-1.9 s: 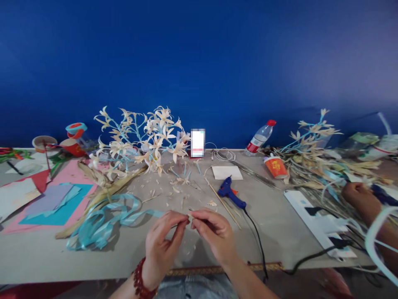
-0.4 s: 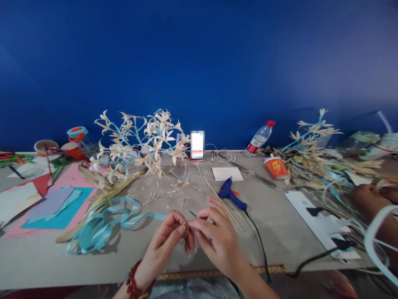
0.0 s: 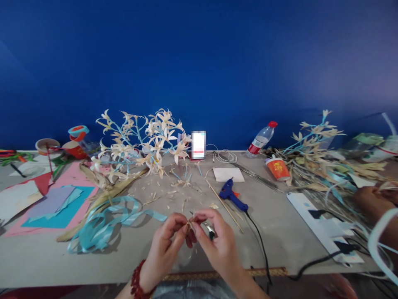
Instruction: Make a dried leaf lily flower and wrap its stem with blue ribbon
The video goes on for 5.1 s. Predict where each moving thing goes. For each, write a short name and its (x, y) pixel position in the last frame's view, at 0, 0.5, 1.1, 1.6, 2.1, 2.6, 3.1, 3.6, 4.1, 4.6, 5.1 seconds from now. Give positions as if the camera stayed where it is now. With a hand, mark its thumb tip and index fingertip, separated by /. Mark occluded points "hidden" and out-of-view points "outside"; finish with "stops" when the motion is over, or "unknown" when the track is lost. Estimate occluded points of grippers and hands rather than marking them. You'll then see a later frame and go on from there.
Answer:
left hand: (186, 226)/(189, 230) (186, 232)/(193, 230) (184, 227)/(190, 226) (187, 223)/(188, 227) (186, 223)/(188, 227) (183, 223)/(184, 217) (183, 232)/(186, 215) (182, 228)/(187, 221) (183, 232)/(189, 224) (189, 232)/(193, 227) (186, 233)/(190, 231)
right hand: (197, 223)/(195, 217) (199, 228)/(195, 232) (197, 230)/(193, 234) (199, 230)/(193, 229) (196, 229)/(189, 229) (195, 229)/(188, 229) (195, 230)/(193, 233) (198, 229)/(196, 230) (200, 221)/(199, 224) (202, 220)/(201, 221) (196, 226)/(194, 223)

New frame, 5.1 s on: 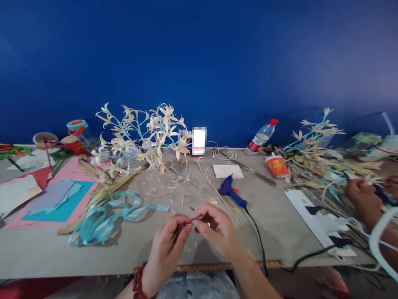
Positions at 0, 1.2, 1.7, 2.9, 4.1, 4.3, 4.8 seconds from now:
left hand: (187, 227)/(191, 225) (189, 231)/(194, 229) (188, 229)/(191, 224) (185, 233)/(192, 228) (181, 234)/(185, 234) (184, 235)/(187, 232) (182, 225)/(184, 230)
right hand: (197, 220)/(195, 218) (193, 224)/(198, 231) (199, 221)/(204, 229) (199, 218)/(205, 227) (203, 221)/(208, 233) (205, 219)/(209, 230) (201, 221)/(201, 227)

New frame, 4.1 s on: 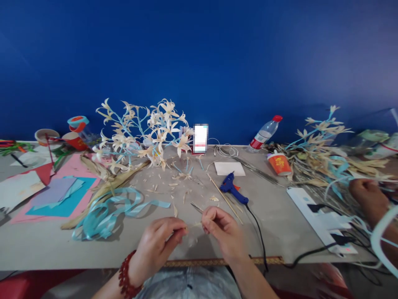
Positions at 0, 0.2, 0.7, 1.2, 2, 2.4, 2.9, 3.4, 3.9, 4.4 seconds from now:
thin dried leaf strips: (195, 225) (196, 224) (192, 223) (194, 220) (191, 218) (191, 221) (190, 223) stops
left hand: (182, 230)/(186, 230) (185, 231)/(188, 228) (183, 221)/(185, 226) (185, 222)/(191, 221) (185, 224)/(193, 224) (185, 224)/(191, 223) (184, 227)/(191, 227) (185, 225)/(190, 226) (184, 225)/(188, 225) (185, 225)/(188, 228)
right hand: (204, 218)/(209, 229) (207, 216)/(211, 226) (202, 217)/(202, 223) (201, 222)/(199, 228) (197, 223)/(192, 225) (197, 224)/(195, 229) (195, 227)/(193, 226) (197, 226)/(191, 225) (192, 225)/(189, 223) (193, 224)/(189, 226)

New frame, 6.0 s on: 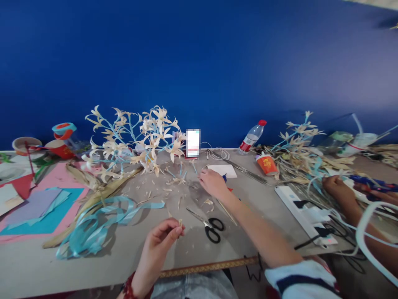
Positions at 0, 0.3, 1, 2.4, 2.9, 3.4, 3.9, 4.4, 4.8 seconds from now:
thin dried leaf strips: (181, 224) (177, 222) (177, 217) (181, 222) (181, 223) (181, 224) (182, 223) (180, 225) (179, 226)
small thin dried stalk: hidden (191, 178) (199, 191) (182, 229) (182, 229) (181, 230) (182, 230) hidden hidden
left hand: (181, 228)/(181, 232) (176, 226)/(177, 230) (176, 222)/(176, 218) (178, 228)/(178, 216) (178, 229)/(178, 218) (178, 230)/(179, 219) (178, 231)/(179, 219) (177, 223)/(180, 222) (177, 223)/(180, 222)
right hand: (199, 181)/(199, 180) (191, 179)/(190, 173) (200, 185)/(198, 188) (183, 224)/(185, 229) (183, 226)/(186, 232) stops

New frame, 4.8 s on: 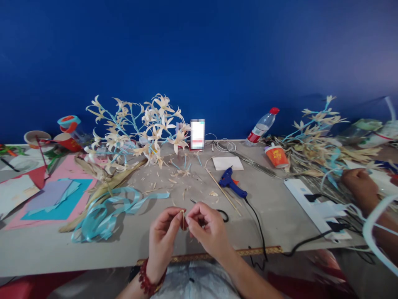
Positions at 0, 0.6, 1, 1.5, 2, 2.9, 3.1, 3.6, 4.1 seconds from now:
thin dried leaf strips: (183, 217) (184, 216) (185, 216) (183, 214) (184, 215) (186, 218) (186, 217) (188, 222) (191, 221)
left hand: (181, 214)/(184, 213) (181, 217)/(184, 215) (182, 218)/(185, 216) (181, 218)/(184, 213) (180, 221)/(186, 217) (184, 222)/(188, 220) (186, 220)/(190, 224) (186, 222)/(190, 230) (187, 228)/(193, 234)

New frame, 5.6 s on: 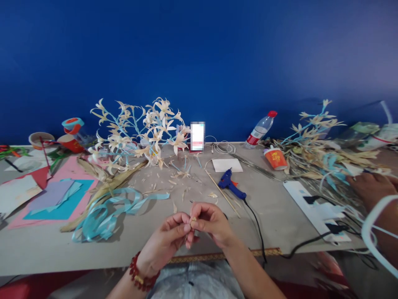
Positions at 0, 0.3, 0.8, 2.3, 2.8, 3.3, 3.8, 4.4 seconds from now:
thin dried leaf strips: (191, 223) (192, 222) (193, 220) (185, 211) (183, 205) (185, 207) stops
blue hot glue gun: (229, 184) (229, 184) (229, 184) (229, 183) (246, 177) (229, 220) (215, 232) (214, 231)
left hand: (191, 224)/(191, 227) (191, 225)/(189, 230) (192, 221)/(191, 227) (184, 213)/(184, 220) (183, 212)/(183, 220) (186, 207)/(186, 214) stops
right hand: (192, 224)/(195, 223) (192, 224)/(196, 223) (192, 220)/(195, 219) (236, 193)/(233, 182) (246, 177)/(240, 178) (221, 227)/(217, 222) (213, 241)/(209, 234) (215, 237)/(212, 233)

